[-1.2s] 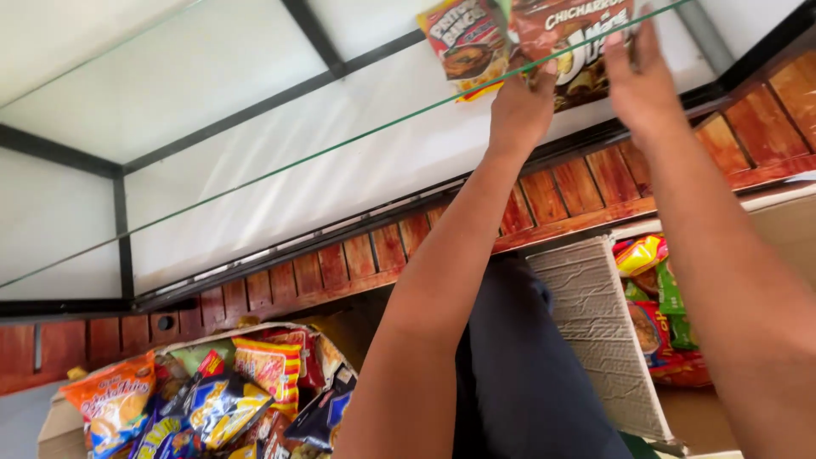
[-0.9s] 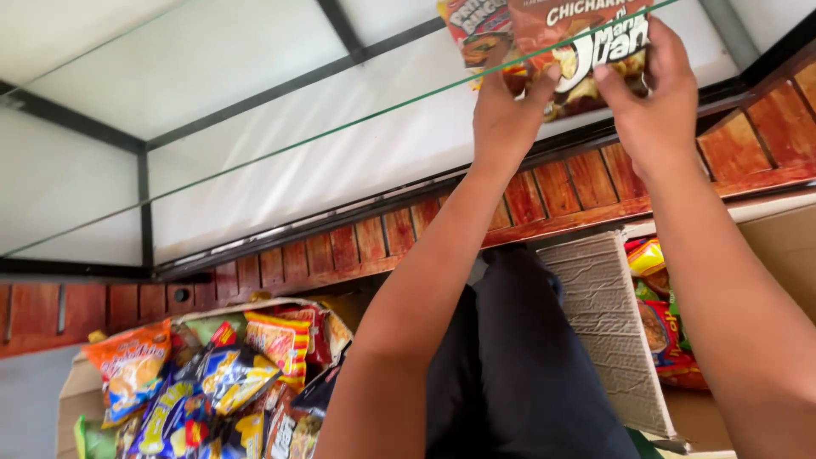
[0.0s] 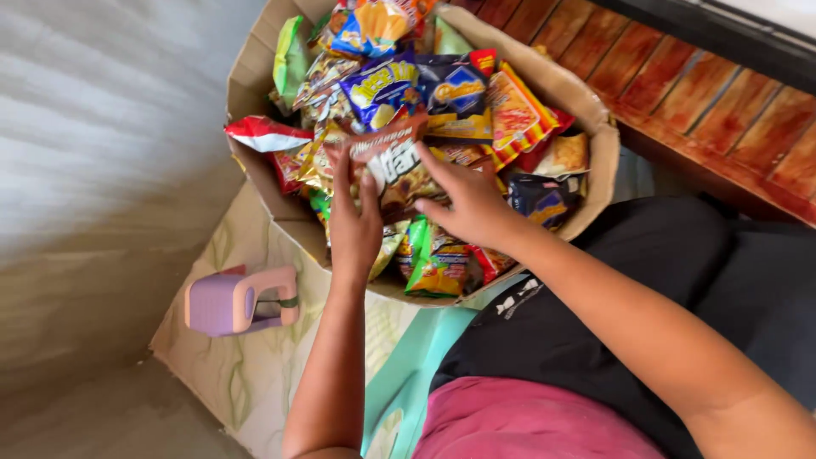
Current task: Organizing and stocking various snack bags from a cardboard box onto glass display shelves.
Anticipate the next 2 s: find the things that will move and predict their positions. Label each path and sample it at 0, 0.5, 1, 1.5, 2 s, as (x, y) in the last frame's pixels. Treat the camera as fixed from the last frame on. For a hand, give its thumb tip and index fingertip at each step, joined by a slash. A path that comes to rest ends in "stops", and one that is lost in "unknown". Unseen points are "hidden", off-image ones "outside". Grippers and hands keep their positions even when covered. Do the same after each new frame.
brown Chicharron ni Mang Juan snack bag: (389, 168) (376, 196) (498, 222) hidden hidden
left hand: (377, 179)/(351, 148) (388, 214)/(343, 194) outside outside outside
right hand: (423, 201)/(426, 141) (420, 233)/(404, 189) outside unknown

